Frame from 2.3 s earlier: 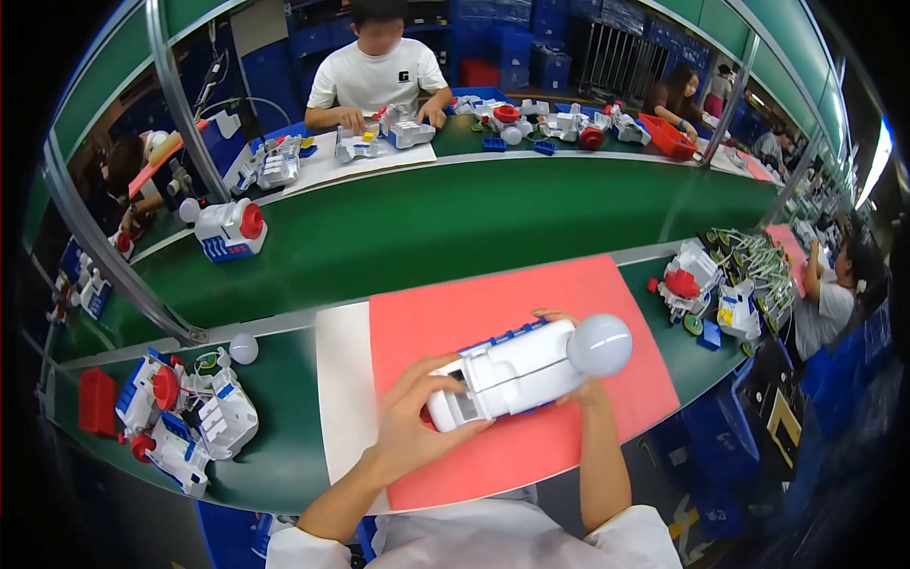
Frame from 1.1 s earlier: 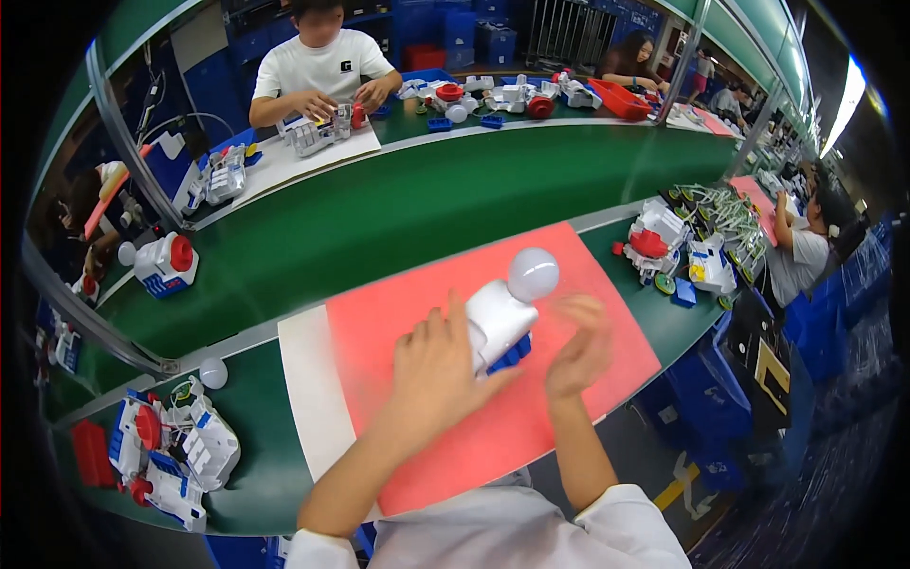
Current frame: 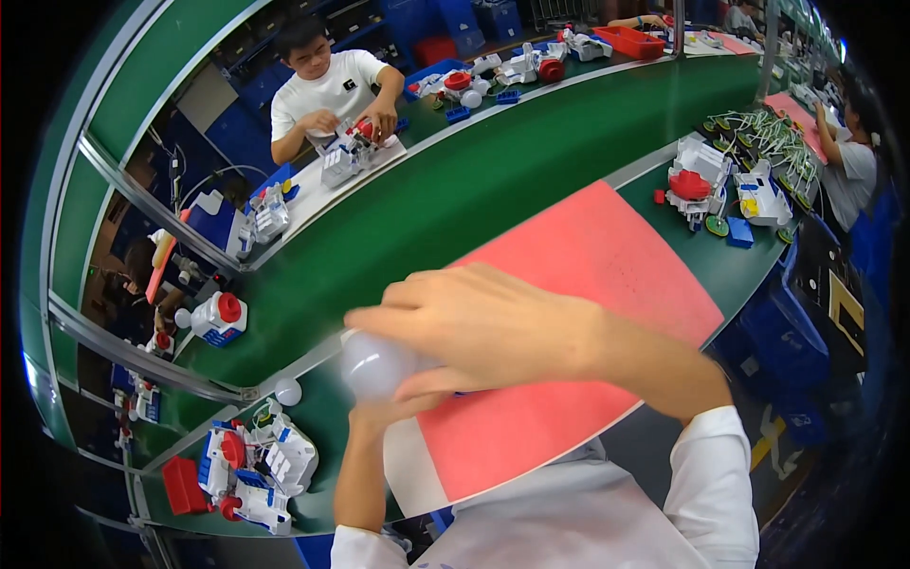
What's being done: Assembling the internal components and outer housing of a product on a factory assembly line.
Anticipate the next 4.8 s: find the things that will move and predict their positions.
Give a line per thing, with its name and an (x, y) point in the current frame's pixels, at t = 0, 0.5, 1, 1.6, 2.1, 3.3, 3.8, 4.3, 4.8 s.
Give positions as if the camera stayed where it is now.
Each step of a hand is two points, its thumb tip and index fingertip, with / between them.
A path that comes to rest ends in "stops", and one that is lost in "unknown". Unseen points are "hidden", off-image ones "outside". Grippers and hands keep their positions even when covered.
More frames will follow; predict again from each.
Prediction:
assembled white and blue toy with dome: (409, 370) (433, 379) (395, 360) (401, 357) (379, 366) (260, 304) stops
white and blue housing half with ribs and wiring: (291, 458) (291, 458) (291, 458) (291, 458) (291, 458) (291, 458) (305, 441) (322, 420) (473, 304)
white and blue housing half with yellow insert: (260, 504) (260, 504) (260, 504) (260, 504) (260, 504) (260, 504) (269, 501) (301, 485) (456, 486)
translucent dome light: (287, 391) (287, 391) (287, 391) (287, 391) (287, 391) (287, 391) (287, 391) (287, 391) (305, 346)
red nozzle and motor assembly: (235, 448) (235, 448) (235, 448) (235, 448) (235, 448) (235, 448) (235, 448) (244, 428) (403, 388)
blue battery holder: (253, 478) (253, 478) (253, 478) (253, 478) (253, 478) (253, 478) (269, 483) (301, 456) (471, 426)
yellow disc with green circuit board: (264, 417) (264, 417) (264, 417) (264, 417) (264, 417) (264, 417) (264, 417) (309, 394) (375, 359)
left hand: (444, 391)/(406, 329) (448, 442)/(383, 350) (318, 374)/(346, 325) (419, 365)/(378, 313) (454, 367)/(405, 312) (229, 483)/(214, 490) (266, 512)/(243, 524) (293, 504)/(277, 497) (452, 499)/(412, 480)
right hand: (420, 383)/(377, 316) (472, 391)/(472, 302) (436, 442)/(471, 318) (477, 362)/(491, 283) (439, 340)/(414, 281) (390, 423)/(375, 392) (303, 397)/(303, 382) (330, 375)/(328, 356) (478, 253)/(468, 251)

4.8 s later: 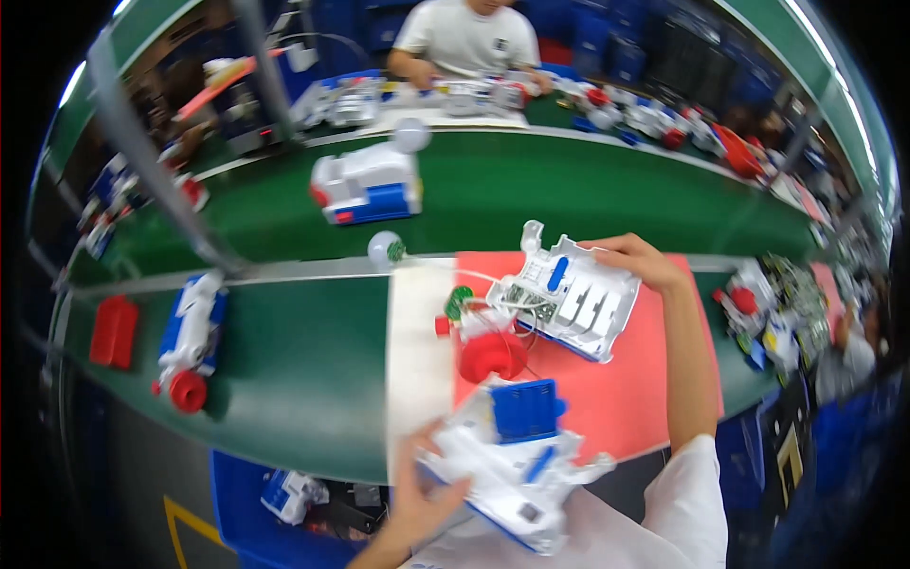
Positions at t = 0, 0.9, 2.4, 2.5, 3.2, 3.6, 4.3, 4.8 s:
white and blue housing half with ribs and wiring: (576, 299) (621, 298) (593, 328) stops
white and blue housing half with yellow insert: (509, 467) (616, 432) stops
translucent dome light: (385, 249) (452, 274) (646, 262) (644, 265) (659, 264) (638, 272) stops
red nozzle and motor assembly: (488, 346) (581, 366) stops
blue battery holder: (525, 410) (641, 362) stops
yellow disc with green circuit board: (458, 302) (565, 318) stops
left hand: (472, 476)/(437, 443) (538, 462)/(527, 427) (583, 306)/(575, 282) (584, 306)/(574, 282) (599, 296)/(577, 285) (592, 305)/(580, 286) (580, 312)/(578, 283) (580, 313)/(579, 285)
right hand: (594, 258)/(578, 249) (459, 281)/(461, 257) (637, 265)/(633, 250) (636, 267)/(632, 252) (647, 247)/(643, 247) (616, 260)/(632, 258) (627, 269)/(630, 262) (626, 276)/(634, 259)

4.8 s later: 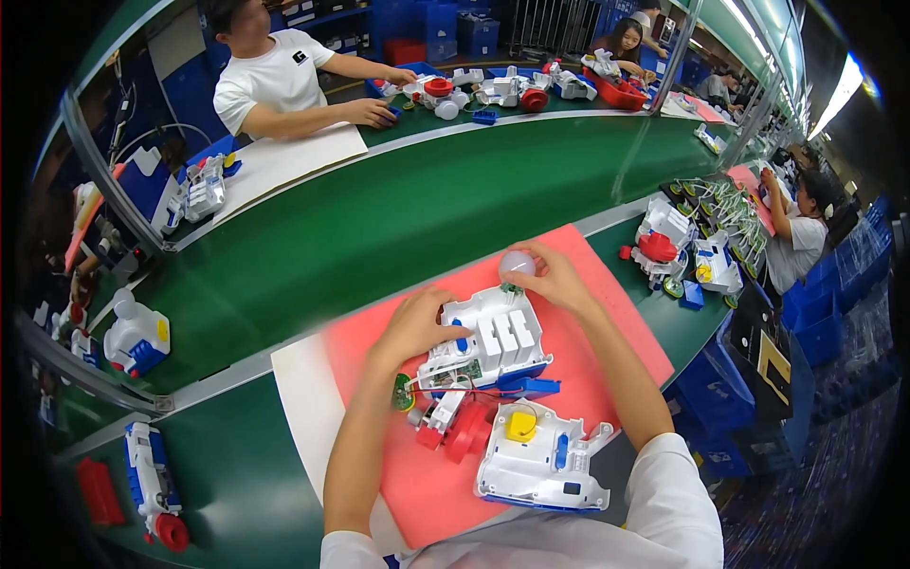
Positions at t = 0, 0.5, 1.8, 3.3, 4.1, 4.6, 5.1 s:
red nozzle and motor assembly: (458, 424) (458, 424) (458, 424) (457, 311) (416, 294) (421, 297) (421, 303)
blue battery holder: (529, 385) (529, 385) (544, 372) (603, 340) stops
yellow disc with green circuit board: (402, 391) (402, 391) (446, 309) (545, 402) stops
left hand: (466, 336)/(458, 305) (465, 333)/(456, 304) (446, 327)/(440, 322) (444, 300)/(411, 292) (425, 311)/(383, 291) (423, 334)/(407, 318) (466, 370)/(455, 351)
right hand: (505, 277)/(511, 252) (503, 275)/(509, 247) (556, 380)/(562, 361) (455, 347)/(446, 279) (458, 281)/(423, 237) (418, 326)/(417, 261) (411, 315)/(427, 269)

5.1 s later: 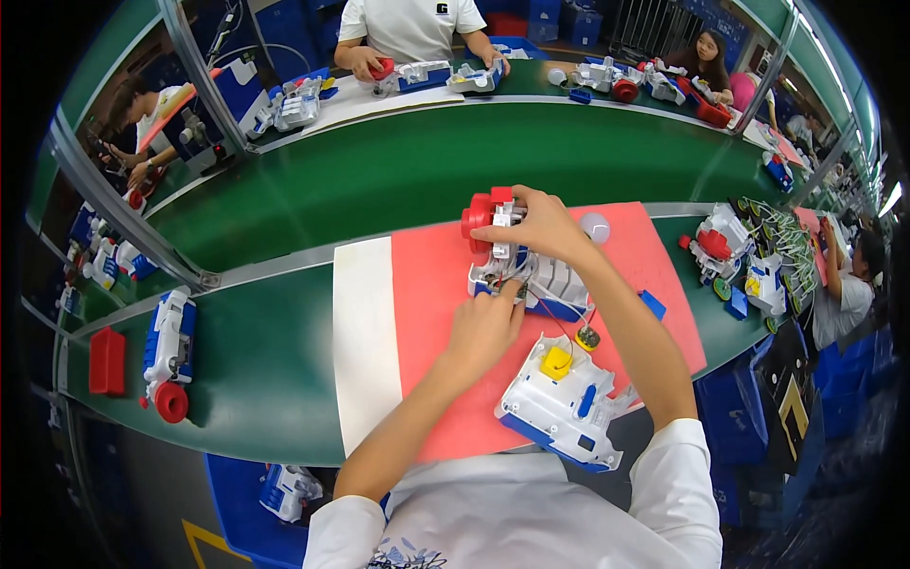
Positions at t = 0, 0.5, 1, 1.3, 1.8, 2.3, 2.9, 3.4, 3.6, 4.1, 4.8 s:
white and blue housing half with ribs and wiring: (537, 284) (537, 284) (537, 284) (537, 284) (537, 284) (537, 284) (536, 289) (521, 269) (521, 269) (524, 262) (524, 262)
translucent dome light: (594, 228) (594, 228) (594, 228) (594, 228) (594, 228) (594, 228) (587, 214) (550, 201) stops
red nozzle and motor assembly: (492, 225) (496, 233) (493, 255) (486, 255) (484, 262) (487, 263) (482, 276) (460, 254) (461, 254) (488, 251) (488, 251)
blue battery holder: (651, 304) (651, 304) (651, 304) (651, 304) (651, 304) (651, 304) (651, 304) (646, 320) (640, 303) (615, 363) (459, 312)
yellow disc with green circuit board: (587, 339) (587, 339) (587, 339) (587, 339) (587, 339) (587, 339) (587, 339) (581, 338) (594, 306) (566, 322) (588, 288)
left hand: (516, 305)/(509, 285) (531, 302)/(496, 273) (523, 339)/(498, 297) (527, 348)/(500, 306) (515, 366)/(503, 320) (470, 260)/(455, 254) (480, 308)/(459, 244) (451, 254)/(442, 235) (448, 252)/(438, 234) (436, 247)/(422, 229) (472, 245)/(505, 250)
right hand: (479, 237)/(501, 205) (487, 246)/(505, 211) (490, 293)/(508, 232) (487, 298)/(500, 234) (511, 304)/(497, 238) (498, 307)/(497, 235) (568, 303)/(574, 258) (634, 306)/(643, 303) (651, 275)/(657, 277) (606, 299)/(597, 276) (475, 339)/(472, 297)

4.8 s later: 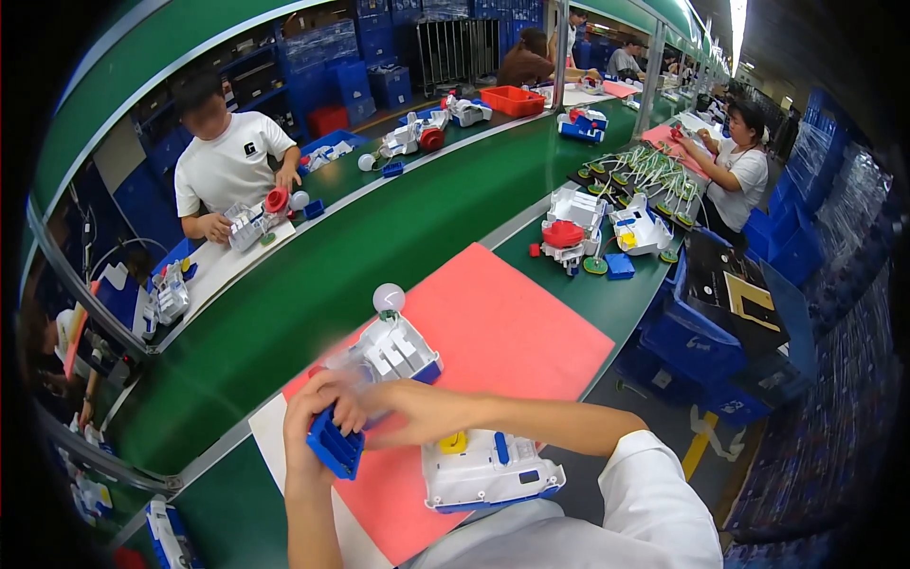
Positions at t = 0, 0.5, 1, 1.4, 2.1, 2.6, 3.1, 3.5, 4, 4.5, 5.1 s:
white and blue housing half with ribs and wiring: (391, 358) (391, 358) (391, 358) (391, 358) (391, 358) (391, 358) (391, 358) (399, 370) (405, 370) (406, 365) (411, 359)
blue battery holder: (336, 442) (328, 402) (366, 424) (360, 370) (486, 354) (406, 437) (398, 427) (383, 412) stops
yellow disc with green circuit board: (434, 368) (443, 341) (454, 333) (449, 331) (409, 334) (413, 314) (441, 332) (445, 327) (444, 317) (447, 317) (436, 323)
left hand: (319, 386)/(347, 375) (342, 357)/(347, 345) (381, 429)/(368, 416) (357, 380)/(351, 372) (441, 358)/(421, 345) (389, 399)/(396, 412) (390, 404)/(380, 392) (412, 356)/(402, 327) (428, 359)/(406, 331) (429, 354)/(404, 331) (431, 359)/(407, 339)
right hand: (372, 451)/(355, 417) (427, 347)/(417, 334) (462, 341)/(436, 321) (464, 346)/(440, 326) (407, 347)/(401, 322) (411, 320)/(391, 311) (461, 339)/(432, 331) (465, 335)/(432, 327) (461, 331)/(436, 315) (461, 329)/(442, 315) (455, 337)/(433, 316)

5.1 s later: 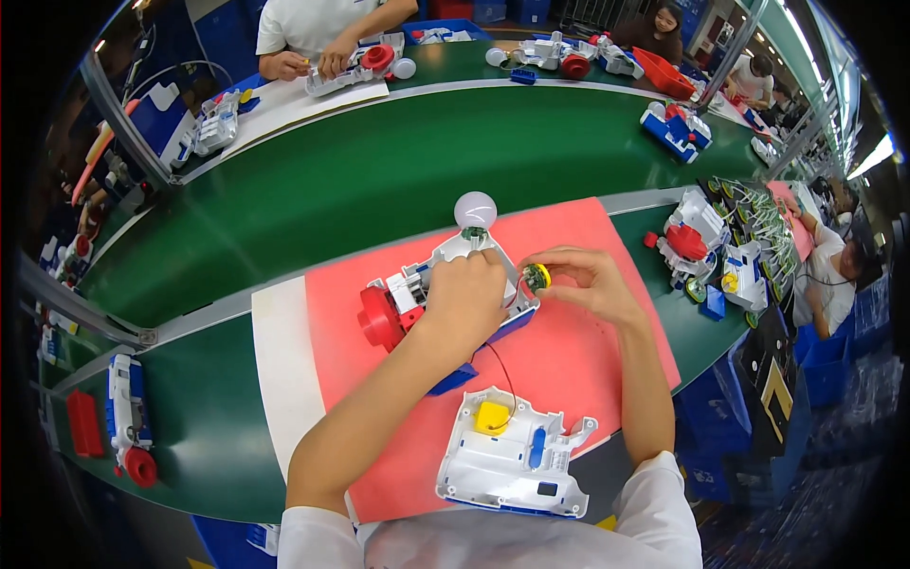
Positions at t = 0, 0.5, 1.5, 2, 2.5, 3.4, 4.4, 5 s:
white and blue housing half with ribs and wiring: (476, 296) (472, 296) (457, 296) stops
white and blue housing half with yellow insert: (513, 454) (513, 454) (513, 454) (411, 490) (297, 413) stops
blue battery holder: (452, 378) (452, 378) (452, 378) (438, 363) (477, 351) (449, 306) (423, 355) (425, 344)
left hand: (498, 306)/(483, 272) (500, 308)/(483, 276) (431, 390)/(411, 351) (428, 355)/(404, 346) (457, 319)/(426, 330) (381, 364)/(377, 354) (407, 376)/(392, 366) (275, 373)/(249, 343)
right hand: (541, 297)/(528, 262) (542, 304)/(525, 266) (545, 420)/(548, 401) (444, 453)/(448, 448) (435, 430)/(443, 395) (475, 328)/(436, 296) (461, 356)/(430, 342) (460, 331)/(441, 306)

